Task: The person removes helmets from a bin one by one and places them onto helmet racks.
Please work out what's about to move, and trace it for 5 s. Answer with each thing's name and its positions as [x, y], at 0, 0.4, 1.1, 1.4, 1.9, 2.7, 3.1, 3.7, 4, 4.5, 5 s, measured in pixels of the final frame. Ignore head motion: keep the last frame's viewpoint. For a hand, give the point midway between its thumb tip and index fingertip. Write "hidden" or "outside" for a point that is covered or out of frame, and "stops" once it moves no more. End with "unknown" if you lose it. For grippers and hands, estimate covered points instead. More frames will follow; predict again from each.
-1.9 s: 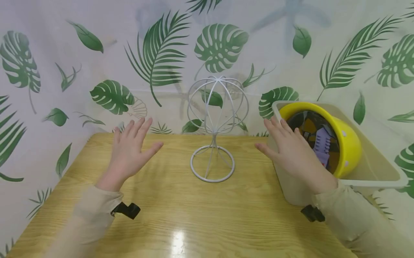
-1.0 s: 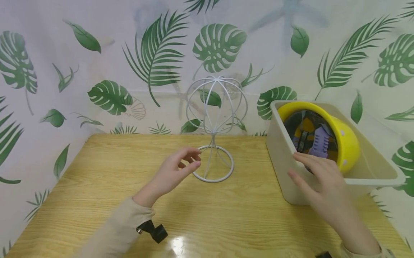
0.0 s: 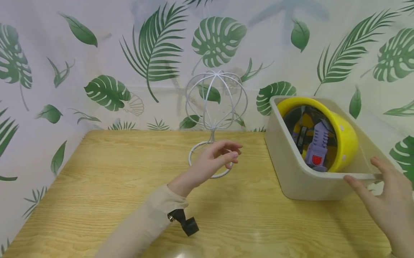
yellow hard hat: [320, 133] [320, 133] [320, 133] [320, 133] [320, 133] [323, 133] [321, 133] [324, 133] [329, 127] [339, 118] [349, 108]
left hand: [242, 149] [267, 144] [302, 121] [314, 120] [325, 123] [333, 132] [329, 127] [324, 123] [326, 116] [329, 103] [330, 90]

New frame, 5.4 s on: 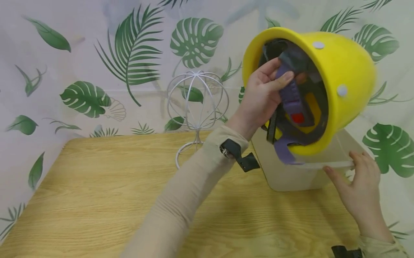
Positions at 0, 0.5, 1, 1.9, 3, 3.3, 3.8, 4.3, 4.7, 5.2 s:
yellow hard hat: [309, 87] [289, 67] [269, 51] [212, 60] [232, 61] [262, 89] [267, 110] [271, 111] [270, 66] [204, 39]
white wire helmet rack: [198, 125] [198, 125] [198, 125] [184, 125] [170, 126] [173, 124] stops
left hand: [292, 73] [272, 52] [233, 48] [191, 67] [236, 39] [245, 66] [247, 87] [265, 82] [240, 55] [162, 45]

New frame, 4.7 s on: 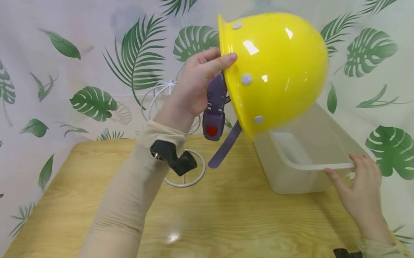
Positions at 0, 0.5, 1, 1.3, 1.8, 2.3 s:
yellow hard hat: [270, 72] [206, 48] [160, 67] [165, 94] [170, 101] [172, 100]
left hand: [240, 62] [165, 55] [132, 91] [138, 107] [145, 120] [145, 123]

